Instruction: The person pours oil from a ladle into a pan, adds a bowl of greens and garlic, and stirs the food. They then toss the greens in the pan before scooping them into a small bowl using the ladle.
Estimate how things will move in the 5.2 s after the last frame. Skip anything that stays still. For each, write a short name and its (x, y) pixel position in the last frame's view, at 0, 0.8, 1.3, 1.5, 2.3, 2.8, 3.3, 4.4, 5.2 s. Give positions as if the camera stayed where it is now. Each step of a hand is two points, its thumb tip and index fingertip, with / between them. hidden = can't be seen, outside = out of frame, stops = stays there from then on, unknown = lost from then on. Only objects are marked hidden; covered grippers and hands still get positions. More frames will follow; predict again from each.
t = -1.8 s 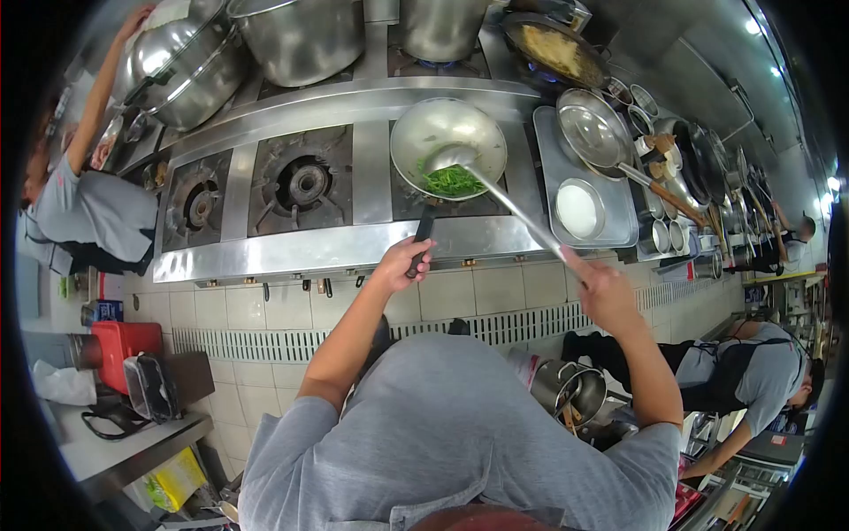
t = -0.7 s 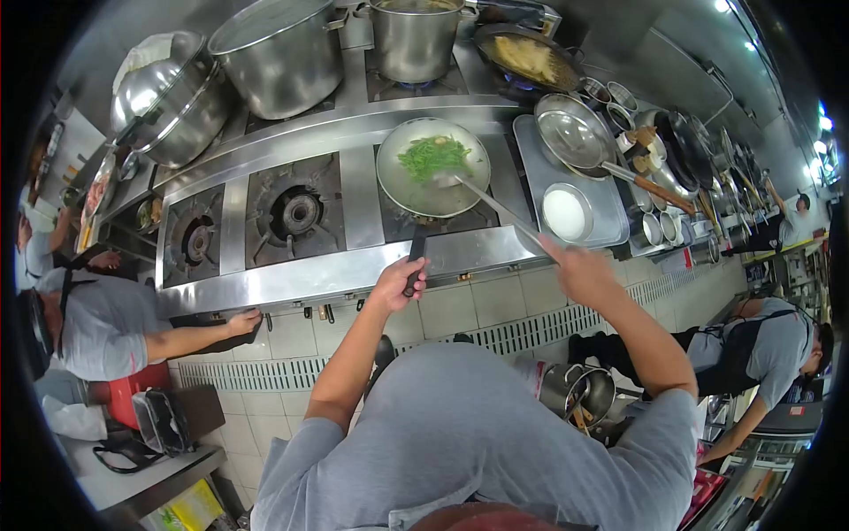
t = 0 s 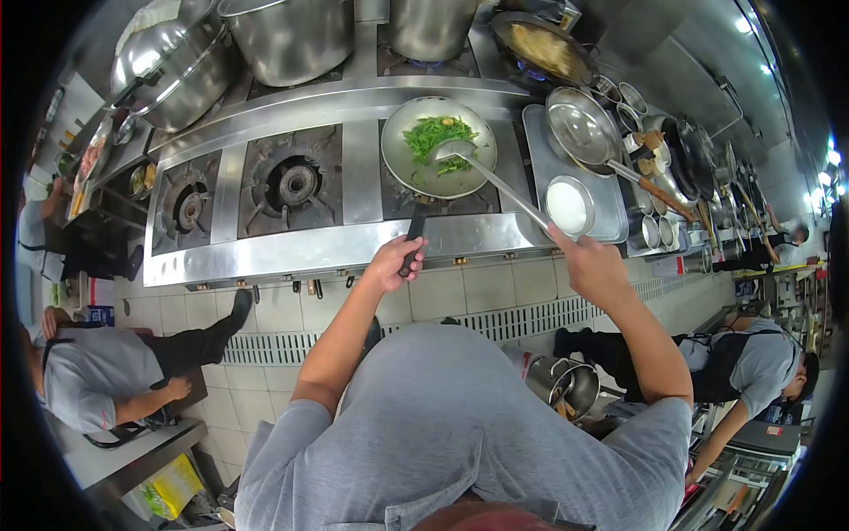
steel pan with black handle: (439, 147) (437, 148) (436, 148) (437, 149) (434, 149) (435, 148) (435, 152) (456, 143) (456, 164)
long steel ladle with wooden grip: (505, 189) (486, 199) (486, 201) (477, 205) (476, 219) (474, 179) (511, 215) (516, 207) (498, 203)
leafy greens with garlic: (435, 138) (438, 141) (435, 146) (436, 143) (434, 142) (431, 151) (438, 177) (446, 157) (457, 173)
left hand: (420, 239)/(423, 243) (420, 239)/(423, 242) (421, 240)/(423, 243) (422, 239)/(424, 243) (422, 240)/(426, 242) (423, 239)/(426, 242) (423, 237)/(419, 244) (439, 228)/(430, 237) (438, 262)/(427, 264)
right hand: (577, 262)/(555, 226) (532, 283)/(523, 243) (523, 289)/(517, 247) (513, 289)/(508, 250) (504, 303)/(504, 262) (513, 246)/(504, 211) (561, 320)/(556, 276) (562, 304)/(559, 261) (547, 276)/(539, 238)

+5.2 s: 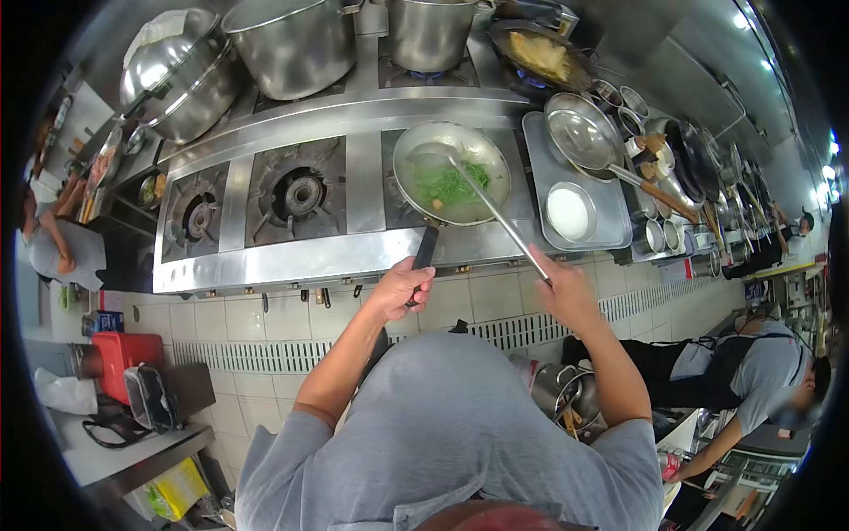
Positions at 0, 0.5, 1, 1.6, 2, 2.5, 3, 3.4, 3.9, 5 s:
steel pan with black handle: (451, 173) (422, 173) (425, 162) (433, 161) (435, 160) (436, 161) (433, 161) (435, 160) (446, 154) (437, 158)
long steel ladle with wooden grip: (494, 210) (470, 228) (475, 216) (495, 216) (506, 208) (502, 196) (494, 233) (482, 229) (488, 213) (492, 211)
leafy greens with garlic: (452, 182) (405, 184) (416, 175) (420, 179) (427, 166) (431, 165) (426, 171) (429, 170) (432, 163) (433, 180)
left hand: (435, 269)/(425, 271) (434, 263)/(425, 265) (426, 252)/(416, 248) (422, 248)/(414, 252) (421, 249)/(414, 251) (422, 250)/(415, 251) (421, 249)/(415, 252) (423, 250)/(417, 254) (438, 246)/(430, 245) (418, 250)/(412, 252)
right hand: (544, 281)/(535, 243) (518, 272)/(505, 256) (522, 285)/(512, 246) (542, 302)/(534, 260) (537, 274)/(533, 230) (547, 258)/(534, 218) (560, 314)/(542, 274) (532, 307)/(522, 266) (499, 271)/(504, 245) (520, 267)/(518, 239)

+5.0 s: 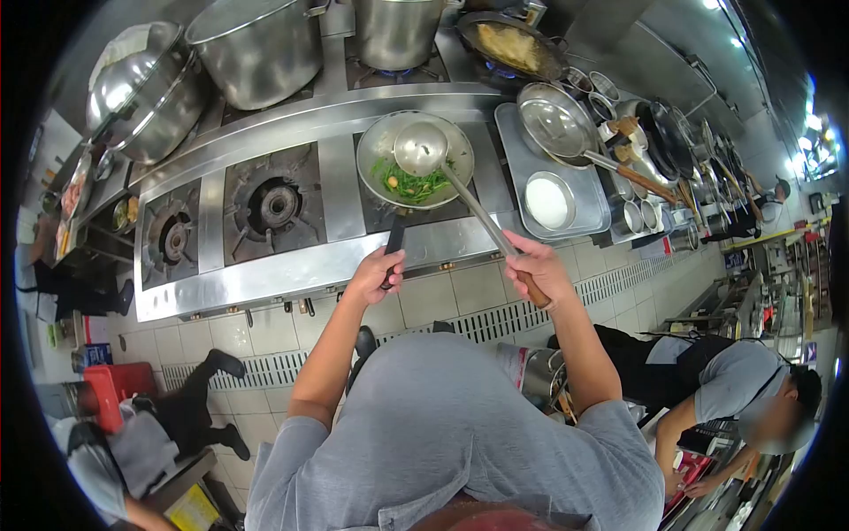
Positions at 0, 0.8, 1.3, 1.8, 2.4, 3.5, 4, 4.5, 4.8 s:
long steel ladle with wooden grip: (476, 210) (472, 203) (459, 208) (482, 194) (488, 179) (490, 227) (486, 189) (474, 215) (451, 208)
leafy greens with garlic: (413, 182) (418, 176) (401, 169) (416, 177) (417, 175) (408, 178) (401, 167) (399, 156) (417, 154)
right hand: (509, 263)/(504, 235) (511, 259)/(501, 221) (494, 247)/(481, 226) (525, 264)/(515, 224) (533, 242)/(514, 205) (547, 285)/(525, 249) (551, 238)/(524, 208) (523, 287)/(512, 246) (497, 282)/(488, 243)

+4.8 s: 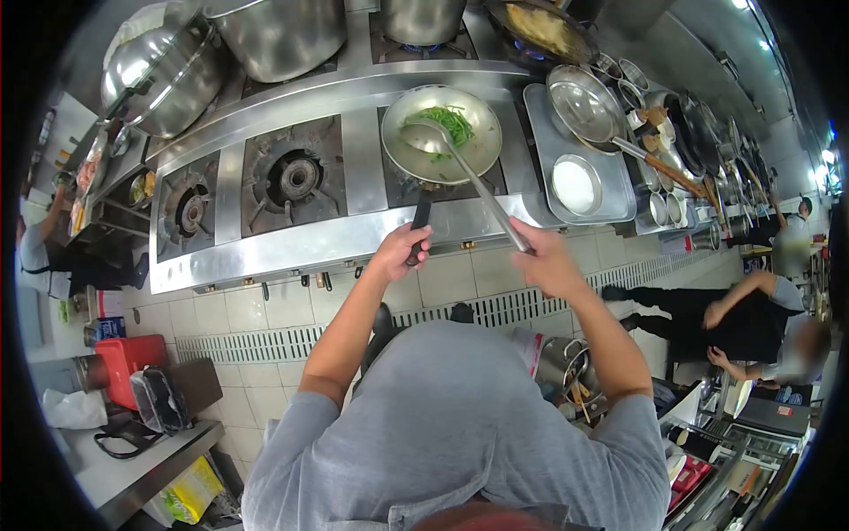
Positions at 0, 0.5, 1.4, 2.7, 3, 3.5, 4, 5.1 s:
long steel ladle with wooden grip: (478, 183) (520, 173) (489, 184) (511, 211) (504, 183) (505, 163) (493, 185) (512, 205)
leafy greens with garlic: (444, 127) (442, 134) (439, 163) stops
left hand: (429, 228)/(426, 232) (428, 227)/(430, 232) (429, 228)/(433, 231) (375, 282)/(381, 285) (395, 249)/(399, 252) (405, 227)/(415, 234) (391, 240)/(414, 252) (407, 247)/(413, 249)
right hand: (522, 262)/(515, 221) (564, 250)/(559, 213) (534, 260)/(529, 221) (562, 295)/(558, 255) (551, 270)/(546, 230) (547, 238)/(544, 201) (538, 260)/(537, 224) (526, 251)/(522, 242)

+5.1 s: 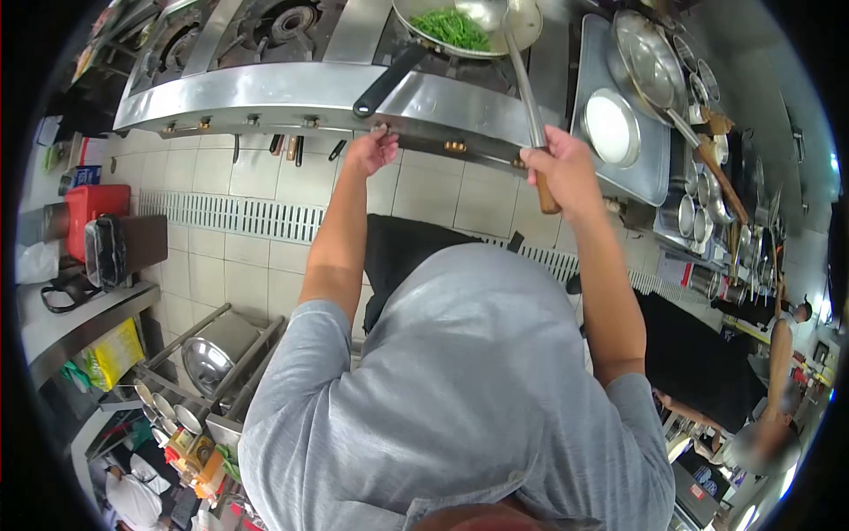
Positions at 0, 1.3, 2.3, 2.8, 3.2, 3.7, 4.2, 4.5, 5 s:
steel pan with black handle: (467, 19) (464, 9) (555, 191) (520, 259) (510, 259) (528, 237) (539, 257) (541, 275) (545, 375)
long steel ladle with wooden grip: (524, 86) (496, 79) (497, 325) (436, 367) (460, 379) (462, 370) (453, 373) (454, 405) (460, 499)
leafy greens with garlic: (451, 28) (443, 29) (515, 196) (493, 272) (506, 262) (515, 245) (519, 251) (531, 284) (562, 414)
left hand: (383, 125)/(389, 130) (395, 63)/(387, 69) (413, 265)/(405, 260) (432, 316)/(426, 308) (420, 313)/(413, 303) (429, 301)/(421, 287) (436, 316)/(413, 306) (421, 326)/(412, 315) (431, 404)/(425, 393)
right hand: (522, 154)/(522, 142) (453, 171)/(482, 138) (383, 392)/(448, 382) (358, 414)/(404, 392) (418, 442)/(443, 407) (398, 432)/(434, 398) (362, 439)/(414, 420) (372, 462)/(411, 437) (371, 525)/(410, 509)

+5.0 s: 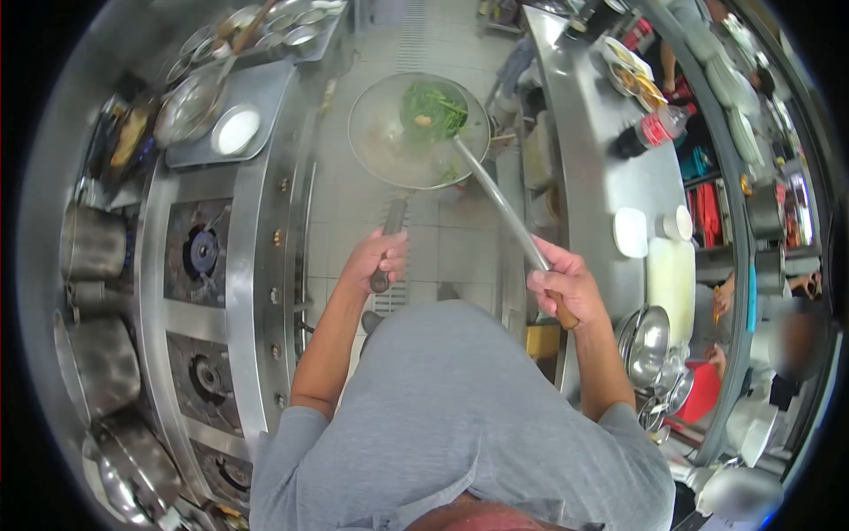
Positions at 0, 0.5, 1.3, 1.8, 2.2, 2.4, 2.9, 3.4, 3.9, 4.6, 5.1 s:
steel pan with black handle: (419, 131) (539, 150) (553, 158) (552, 160) (555, 161) (555, 162) (539, 162) (519, 157) (508, 148) (497, 164) (468, 202)
long steel ladle with wooden grip: (491, 190) (607, 225) (652, 290) (645, 287) (652, 291) (653, 291) (656, 259) (562, 237) (559, 201) (554, 250) (530, 260)
leafy greens with garlic: (434, 110) (557, 121) (646, 230) (633, 233) stops
left hand: (402, 233)/(395, 239) (489, 229)/(475, 234) (498, 229)/(489, 235) (494, 232)/(490, 236) (496, 233)/(491, 237) (494, 233)/(489, 238) (488, 239)/(481, 240) (477, 236)/(465, 237) (470, 235)/(462, 236) (466, 239)/(454, 240) (443, 269)/(431, 269)
right hand: (538, 279)/(525, 237) (622, 313)/(616, 275) (639, 332)/(644, 314) (624, 334)/(637, 317) (626, 342)/(642, 326) (627, 342)/(646, 325) (634, 347)/(651, 317) (614, 334)/(603, 291) (608, 295)/(598, 252) (610, 347)/(597, 302) (600, 326)/(576, 288)

